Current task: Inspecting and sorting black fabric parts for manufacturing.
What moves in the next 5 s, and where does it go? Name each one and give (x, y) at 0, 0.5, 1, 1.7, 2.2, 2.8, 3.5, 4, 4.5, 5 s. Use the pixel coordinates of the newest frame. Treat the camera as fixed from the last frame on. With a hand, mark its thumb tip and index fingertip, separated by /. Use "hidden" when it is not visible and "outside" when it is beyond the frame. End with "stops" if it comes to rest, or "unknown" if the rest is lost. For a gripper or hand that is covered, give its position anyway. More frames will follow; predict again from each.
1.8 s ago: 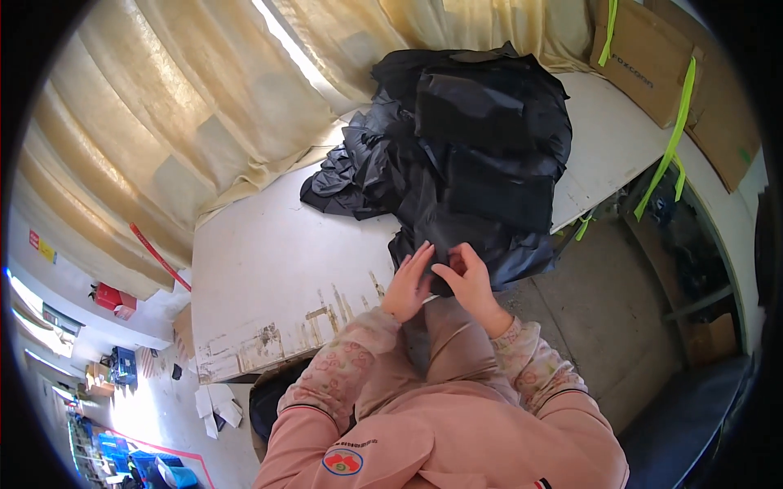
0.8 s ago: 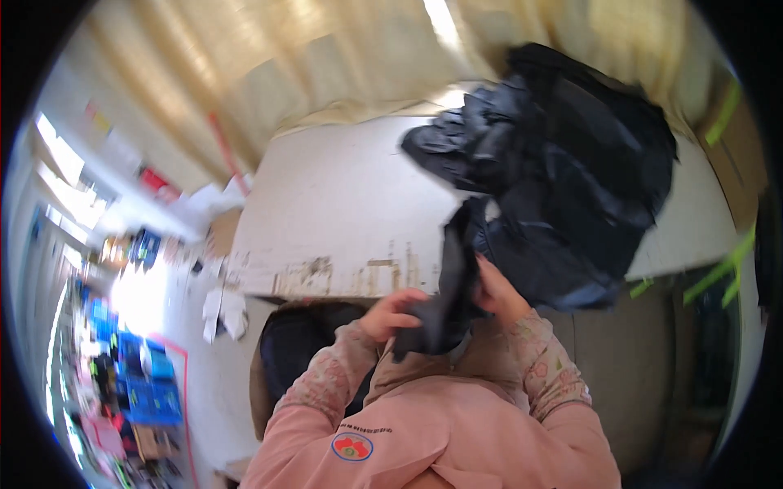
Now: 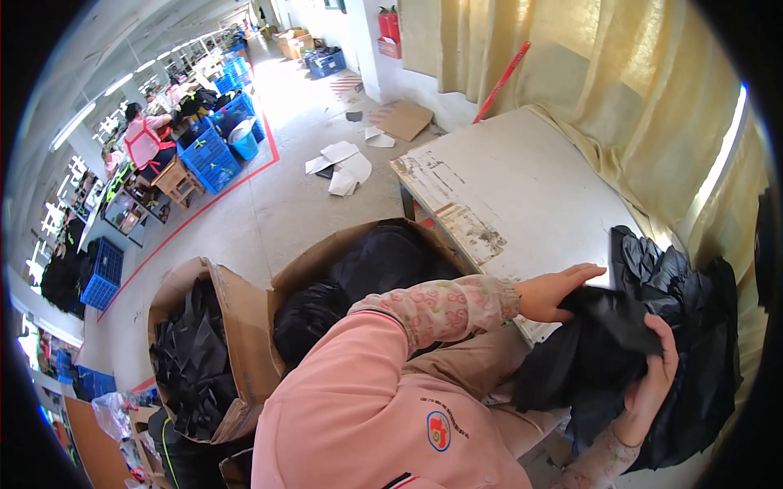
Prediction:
black fabric panel with mesh: (587, 348) (582, 363) (617, 375) (638, 360) (652, 355) (664, 328) (613, 309) (581, 315) (571, 301) (585, 263)
left hand: (567, 325)/(604, 272) (576, 296)/(596, 289) (553, 383)/(584, 379) (610, 310)/(611, 317) (603, 280)/(621, 273) (515, 351)/(540, 328) (581, 332)/(586, 335) (563, 241)/(589, 273) (525, 204)/(551, 218) (494, 161)/(512, 158)
right hand: (650, 344)/(649, 322) (627, 364)/(636, 333) (631, 340)/(646, 317) (636, 339)/(643, 332) (641, 355)/(652, 349) (710, 315)/(706, 314) (689, 319)/(693, 300) (637, 340)/(641, 336) (652, 348)/(653, 338) (660, 328)/(658, 318)

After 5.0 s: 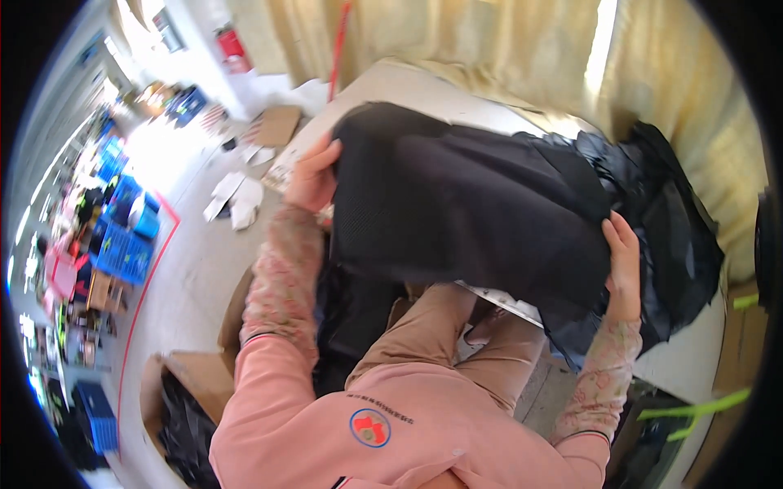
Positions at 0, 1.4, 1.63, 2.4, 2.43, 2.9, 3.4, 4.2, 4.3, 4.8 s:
black fabric panel with mesh: (465, 208) (481, 235) (480, 231) (588, 276) stops
black fabric panel with mesh: (655, 310) (655, 310) (655, 310) (657, 291) (656, 286) (622, 232) (594, 222) (507, 281) (519, 280) (524, 268)
left hand: (335, 142)/(354, 128) (433, 236)/(435, 208) (463, 287)/(473, 259) (577, 272)/(599, 197) (587, 272)/(609, 190) (595, 152)/(603, 124) (615, 222)/(606, 108) (509, 266)/(536, 236) (515, 255)/(534, 226) (508, 202)/(525, 198)
right hand: (601, 222)/(594, 212) (504, 261)/(520, 243) (601, 315)/(631, 302) (680, 252)/(676, 238) (676, 246)/(672, 232) (590, 275)/(607, 264) (591, 199)/(618, 163) (556, 249)/(559, 244) (587, 238)/(591, 228) (582, 261)/(595, 244)

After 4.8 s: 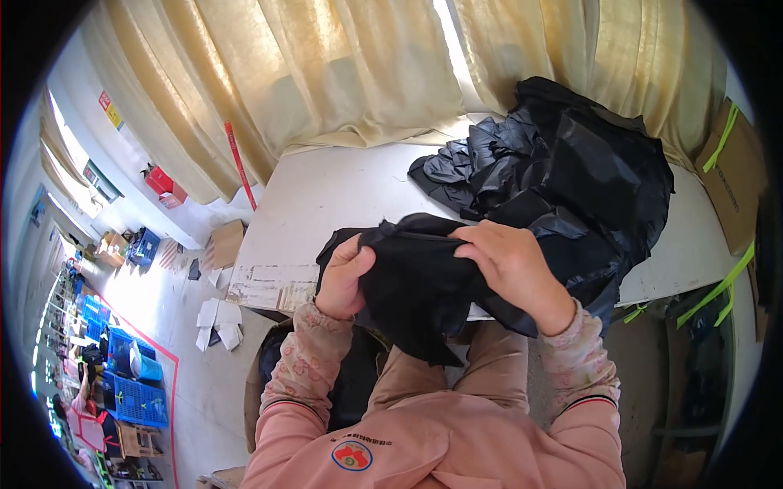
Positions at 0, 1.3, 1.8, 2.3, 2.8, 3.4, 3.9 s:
black fabric panel with mesh: (416, 287) (381, 269) (341, 267) (409, 226) (409, 242) (415, 285) (418, 268)
left hand: (373, 244)/(391, 232) (359, 214)/(355, 209) (288, 211)/(285, 199) (398, 331)/(414, 315) (418, 287)/(430, 284) (334, 278)/(375, 269) (316, 267)/(325, 267)
right hand: (459, 255)/(461, 235) (432, 258)/(427, 209) (377, 212)/(385, 196) (413, 140)/(414, 157) (435, 159)/(416, 168) (493, 233)/(497, 230) (497, 233)/(491, 213)

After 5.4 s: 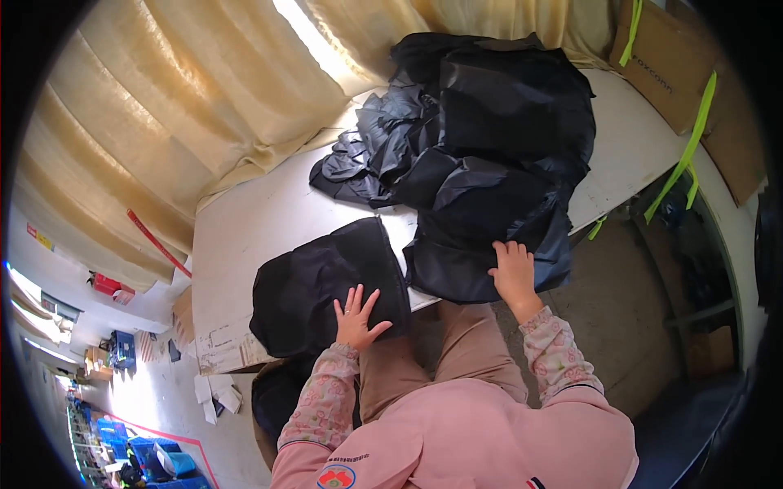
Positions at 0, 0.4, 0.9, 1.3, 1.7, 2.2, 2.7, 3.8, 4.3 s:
black fabric panel with mesh: (483, 220) (483, 214) (419, 210) (367, 328) (397, 306) (308, 299) (351, 315) (357, 357) (364, 352)
right hand: (492, 269)/(494, 252) (504, 169)/(500, 162) (445, 87)/(422, 81) (392, 281)/(395, 297) (343, 201)/(393, 249) (374, 287)/(368, 243) (357, 263)/(344, 262) (367, 297)/(353, 273) (383, 291)/(385, 267)

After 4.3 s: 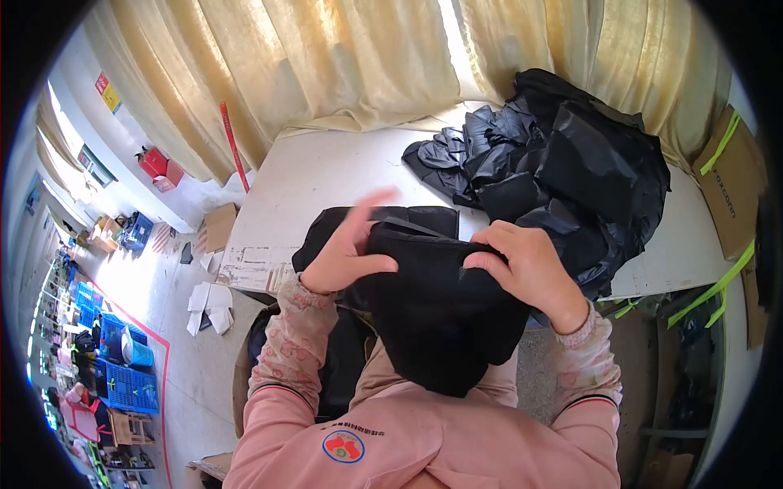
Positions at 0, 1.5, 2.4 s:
black fabric panel with mesh: (438, 306) (429, 252) (375, 238)
left hand: (395, 248)/(404, 224) (296, 240)/(322, 236) (283, 211)/(278, 210)
right hand: (473, 262)/(482, 244) (537, 200)/(536, 193) (453, 241)/(465, 218)

